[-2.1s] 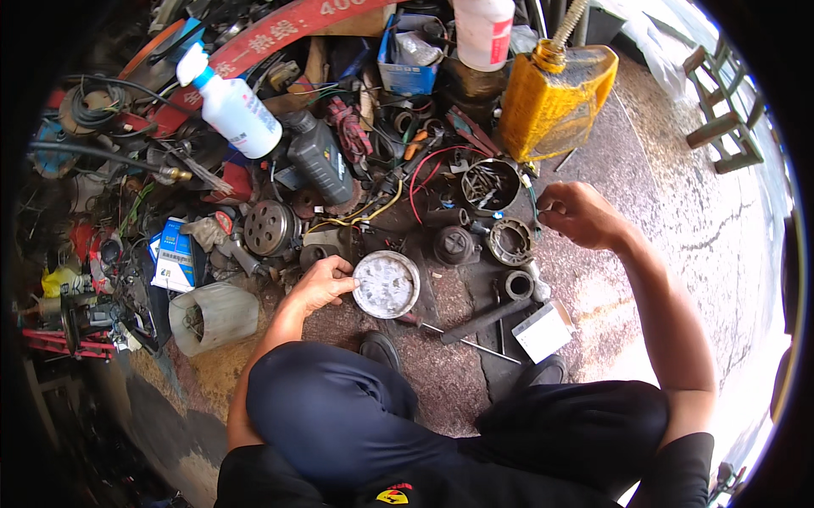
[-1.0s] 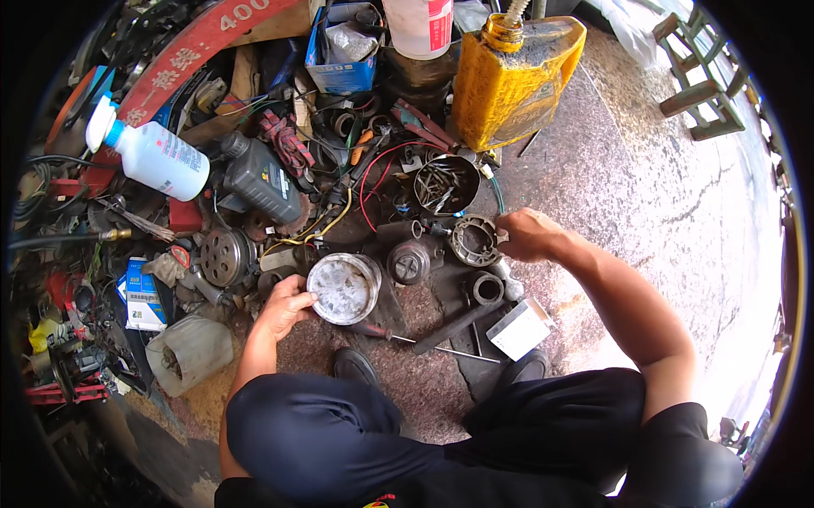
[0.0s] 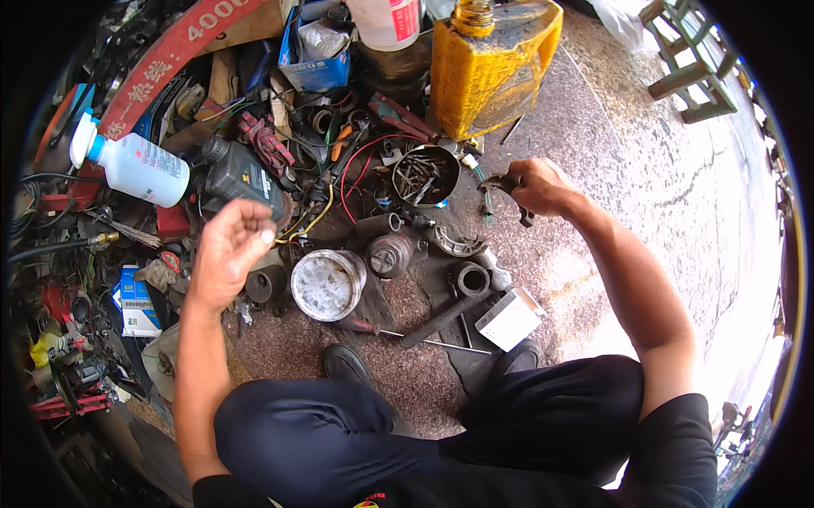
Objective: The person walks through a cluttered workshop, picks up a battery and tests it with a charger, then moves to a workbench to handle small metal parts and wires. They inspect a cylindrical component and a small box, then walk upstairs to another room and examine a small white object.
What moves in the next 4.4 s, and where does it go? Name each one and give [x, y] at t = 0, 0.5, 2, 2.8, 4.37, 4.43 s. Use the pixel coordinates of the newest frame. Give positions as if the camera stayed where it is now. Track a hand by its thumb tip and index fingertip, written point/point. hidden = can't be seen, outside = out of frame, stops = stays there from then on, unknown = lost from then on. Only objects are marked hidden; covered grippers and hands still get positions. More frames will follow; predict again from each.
pair of curved metal brake shoes: [504, 193] [447, 240] [280, 196] [274, 190] hidden hidden
small white cardboard box: [509, 320] [509, 320] [509, 320] [578, 297] hidden hidden
left hand: [273, 235]/[271, 215] [328, 233]/[326, 206] [240, 153]/[268, 145] [248, 152]/[267, 140] unknown
right hand: [510, 192]/[508, 192] [466, 247]/[465, 235] [522, 284]/[524, 254] [592, 307]/[589, 291] unknown

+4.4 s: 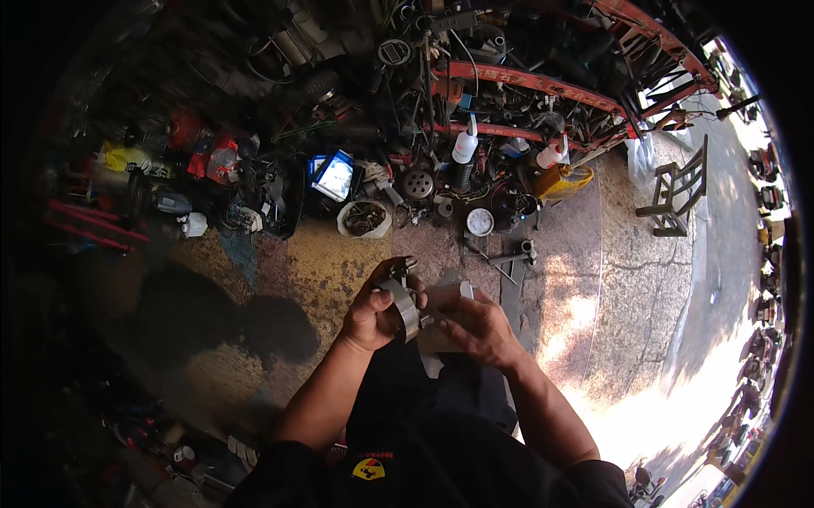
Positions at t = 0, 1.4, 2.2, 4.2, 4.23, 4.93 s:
pair of curved metal brake shoes: [403, 300] [458, 329] [462, 351] [464, 328] [464, 328] [474, 318]
small white cardboard box: [444, 317] [476, 296] [489, 303] [494, 305] [494, 305] [504, 298]
left hand: [385, 296]/[405, 260] [435, 326]/[437, 315] [450, 340]/[460, 335] [467, 343]/[461, 311] [467, 343]/[462, 311] [473, 332]/[463, 300]
right hand: [444, 330]/[442, 308] [485, 315]/[478, 295] [484, 338]/[498, 314] [491, 328]/[494, 302] [491, 329]/[494, 303] [491, 328]/[507, 299]

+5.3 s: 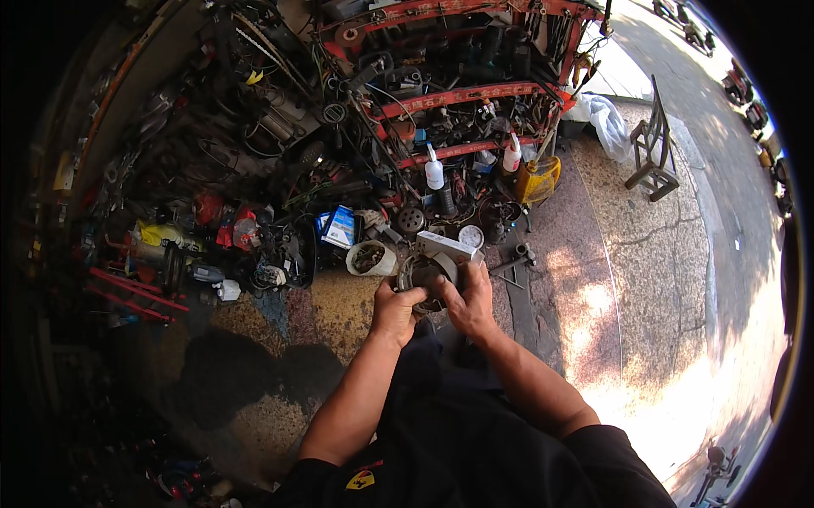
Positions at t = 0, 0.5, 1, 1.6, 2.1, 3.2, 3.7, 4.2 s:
pair of curved metal brake shoes: [426, 281] [426, 287] [425, 292] [419, 291] [419, 292] [418, 302] [419, 309] [415, 308]
small white cardboard box: [446, 251] [434, 268] [431, 274] [427, 273] [428, 274] [426, 281] [434, 311] [448, 315]
left hand: [427, 290]/[422, 268] [429, 295]/[421, 271] [427, 300]/[413, 279] [422, 302]/[408, 277] [427, 305]/[410, 278] [419, 315]/[412, 287] [411, 318]/[410, 297] [410, 310]/[408, 299]
right hand: [438, 280]/[454, 261] [445, 275]/[436, 281] [446, 282]/[438, 288] [436, 282]/[429, 289] [438, 282]/[430, 290] [437, 286]/[428, 296] [440, 303]/[435, 309] [452, 295]/[451, 306]

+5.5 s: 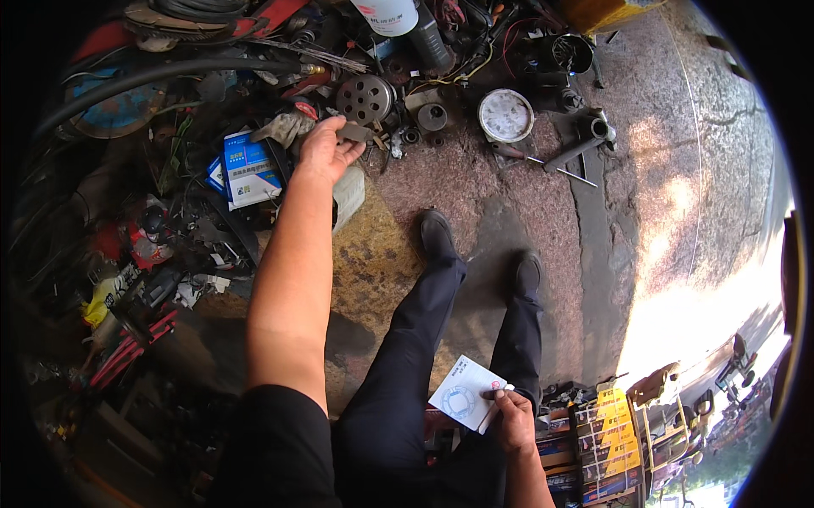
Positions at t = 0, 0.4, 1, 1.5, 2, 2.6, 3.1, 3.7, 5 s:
small white cardboard box: [468, 392] [474, 389] [505, 422] [493, 455] [403, 454] [364, 455] [370, 459] [438, 361] [318, 454]
round metal bearing: hidden hidden hidden hidden hidden hidden hidden [454, 177] [246, 424]
left hand: [341, 117]/[345, 118] [311, 147]/[317, 146] [492, 411]/[491, 387] [476, 444]/[471, 425] [388, 436]/[386, 422] [350, 436]/[350, 419] [350, 446]/[349, 421] [421, 365]/[416, 347] [307, 449]/[277, 416]
right hand: [497, 392]/[484, 395] [504, 387]/[491, 391] [528, 424]/[519, 423] [513, 467]/[505, 452] [406, 473]/[404, 447] [357, 473]/[353, 447] [366, 475]/[367, 455] [443, 194]/[451, 175] [250, 429]/[247, 423]

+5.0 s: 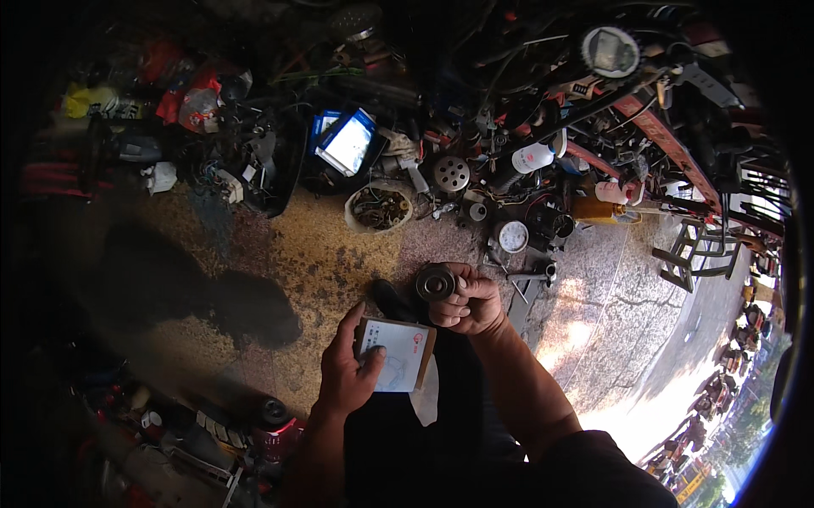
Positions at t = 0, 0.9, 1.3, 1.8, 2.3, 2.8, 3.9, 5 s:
small white cardboard box: [394, 356] [459, 399] [479, 401] [489, 405] [490, 407] [479, 406] [412, 382] [422, 380]
round metal bearing: [435, 283] [457, 395] [485, 395] [498, 394] [499, 394] [477, 391] [508, 255] [523, 169]
left hand: [382, 351]/[364, 313] [451, 387]/[452, 359] [475, 377]/[472, 354] [486, 374]/[486, 360] [488, 376]/[487, 362] [472, 372]/[471, 359] [401, 380]/[395, 373] [410, 382]/[405, 380]
right hand: [464, 281]/[442, 282] [470, 390]/[465, 378] [489, 386]/[484, 357] [497, 379]/[494, 365] [499, 375]/[497, 362] [484, 378]/[480, 362] [514, 254]/[511, 249] [532, 169]/[534, 172]

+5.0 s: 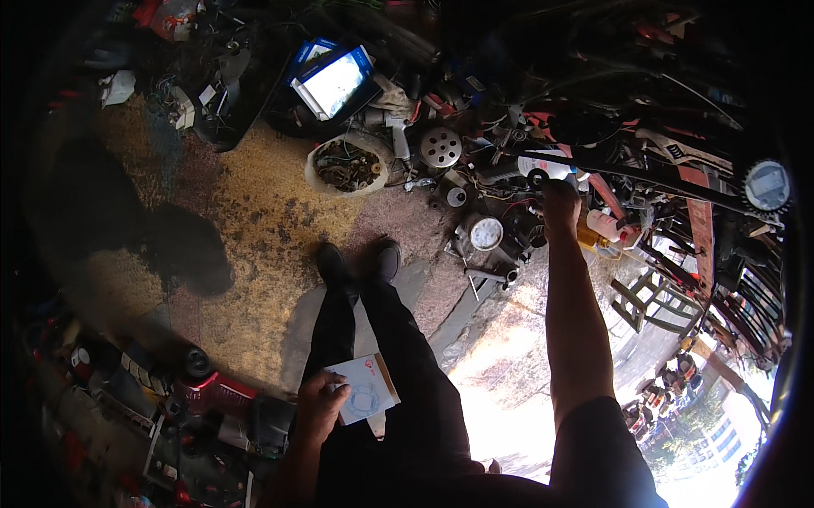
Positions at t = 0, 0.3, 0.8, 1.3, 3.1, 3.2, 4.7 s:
small white cardboard box: [362, 387] [368, 382] [386, 379] [356, 396] [352, 331] [353, 331] [198, 378]
round metal bearing: [538, 179] [526, 167] [517, 136] [517, 136] [517, 136] [517, 136] hidden
left hand: [348, 389]/[343, 384] [355, 383]/[349, 380] [367, 383]/[363, 375] [330, 382]/[322, 365] [336, 335]/[328, 325] [335, 334]/[328, 324] [188, 384]/[191, 379]
right hand: [541, 178]/[541, 182] [534, 147]/[531, 145] [436, 299]/[423, 301] [375, 379]/[369, 376] [424, 223]/[431, 210] [415, 223]/[424, 210] [455, 366]/[458, 365]

